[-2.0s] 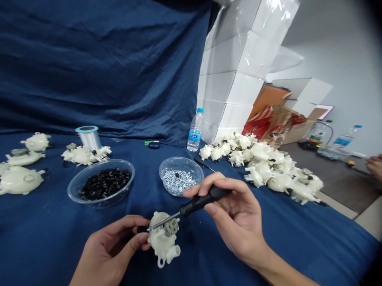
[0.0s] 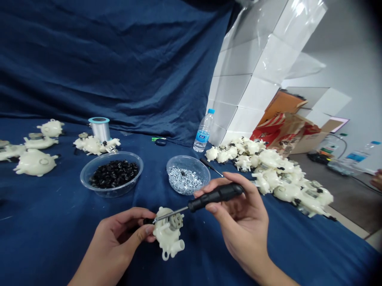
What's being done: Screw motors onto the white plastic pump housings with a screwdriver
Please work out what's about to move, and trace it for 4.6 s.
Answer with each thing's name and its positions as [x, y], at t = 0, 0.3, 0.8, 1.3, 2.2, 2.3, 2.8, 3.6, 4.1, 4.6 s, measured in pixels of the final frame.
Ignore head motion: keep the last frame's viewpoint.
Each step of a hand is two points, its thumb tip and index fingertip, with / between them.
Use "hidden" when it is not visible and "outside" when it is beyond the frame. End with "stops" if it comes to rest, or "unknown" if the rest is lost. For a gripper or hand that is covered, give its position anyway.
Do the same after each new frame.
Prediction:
black-handled screwdriver: [199, 203] [197, 201] [195, 201] [196, 200] [194, 209] [195, 206] [192, 198] [197, 199] [201, 194] [188, 201]
white plastic pump housing with motor: [168, 232] [168, 232] [168, 233] [168, 232] [167, 232] [168, 233] [168, 232] [168, 232] [164, 233] [137, 236]
small black plastic fitting: [148, 222] [148, 221] [148, 222] [148, 222] [147, 222] [147, 222] [147, 222] [148, 223] [144, 216] [128, 210]
left hand: [156, 220]/[156, 216] [157, 221]/[155, 215] [157, 221]/[155, 217] [155, 221]/[154, 216] [158, 221]/[155, 216] [160, 221]/[156, 215] [158, 221]/[155, 217] [159, 222]/[155, 216] [149, 217]/[147, 210] [129, 208]/[128, 200]
right hand: [208, 203]/[228, 175] [205, 197]/[225, 166] [202, 198]/[225, 169] [208, 197]/[223, 172] [201, 206]/[222, 175] [204, 203]/[221, 168] [201, 196]/[218, 161] [204, 196]/[219, 163] [211, 189]/[224, 170] [196, 203]/[194, 192]

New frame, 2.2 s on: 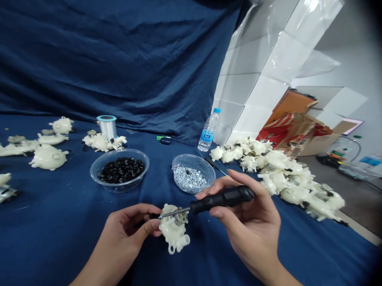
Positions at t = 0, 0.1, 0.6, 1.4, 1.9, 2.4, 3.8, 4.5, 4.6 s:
black-handled screwdriver: [203, 205] [204, 203] [201, 195] [206, 195] [209, 191] [195, 198] [190, 206] [191, 204] [191, 207]
white plastic pump housing with motor: [174, 228] [174, 229] [174, 228] [175, 228] [170, 229] [145, 230] [149, 229] stops
small black plastic fitting: [154, 217] [155, 217] [154, 217] [155, 218] [151, 212] [136, 204] [138, 207] stops
left hand: [164, 216]/[161, 212] [167, 217]/[162, 211] [165, 217]/[161, 213] [166, 218]/[161, 212] [156, 212]/[154, 206] [137, 203]/[136, 195] [143, 208]/[143, 200] stops
right hand: [210, 203]/[232, 172] [213, 200]/[230, 166] [209, 193]/[227, 159] [213, 193]/[229, 161] [220, 186]/[233, 168] [203, 200]/[201, 190] [195, 206]/[195, 207] [193, 209]/[194, 203] [193, 211]/[195, 203]

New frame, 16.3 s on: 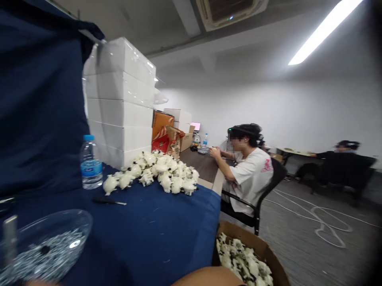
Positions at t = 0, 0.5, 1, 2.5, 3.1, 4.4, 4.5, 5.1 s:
black-handled screwdriver: hidden [40, 219] [34, 215] hidden hidden hidden outside hidden

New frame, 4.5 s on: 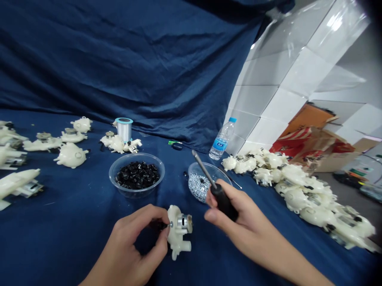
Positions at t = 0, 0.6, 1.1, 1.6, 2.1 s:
black-handled screwdriver: [216, 190] [228, 233] [229, 236] [234, 239] [241, 249]
white plastic pump housing with motor: [178, 231] [180, 236] [181, 239] [183, 240] [185, 242]
small black plastic fitting: [159, 225] [164, 233] [164, 237] [168, 240] [171, 244]
small silver screw: [171, 225] [174, 233] [175, 237] [179, 238] [182, 243]
left hand: [164, 226]/[173, 229] [166, 233]/[177, 231] [166, 236]/[178, 237] [170, 237]/[184, 233] [172, 242]/[184, 241]
right hand: [201, 208]/[213, 213] [246, 233]/[230, 230] [250, 238]/[230, 224] [256, 243]/[240, 232] [270, 265]/[249, 243]

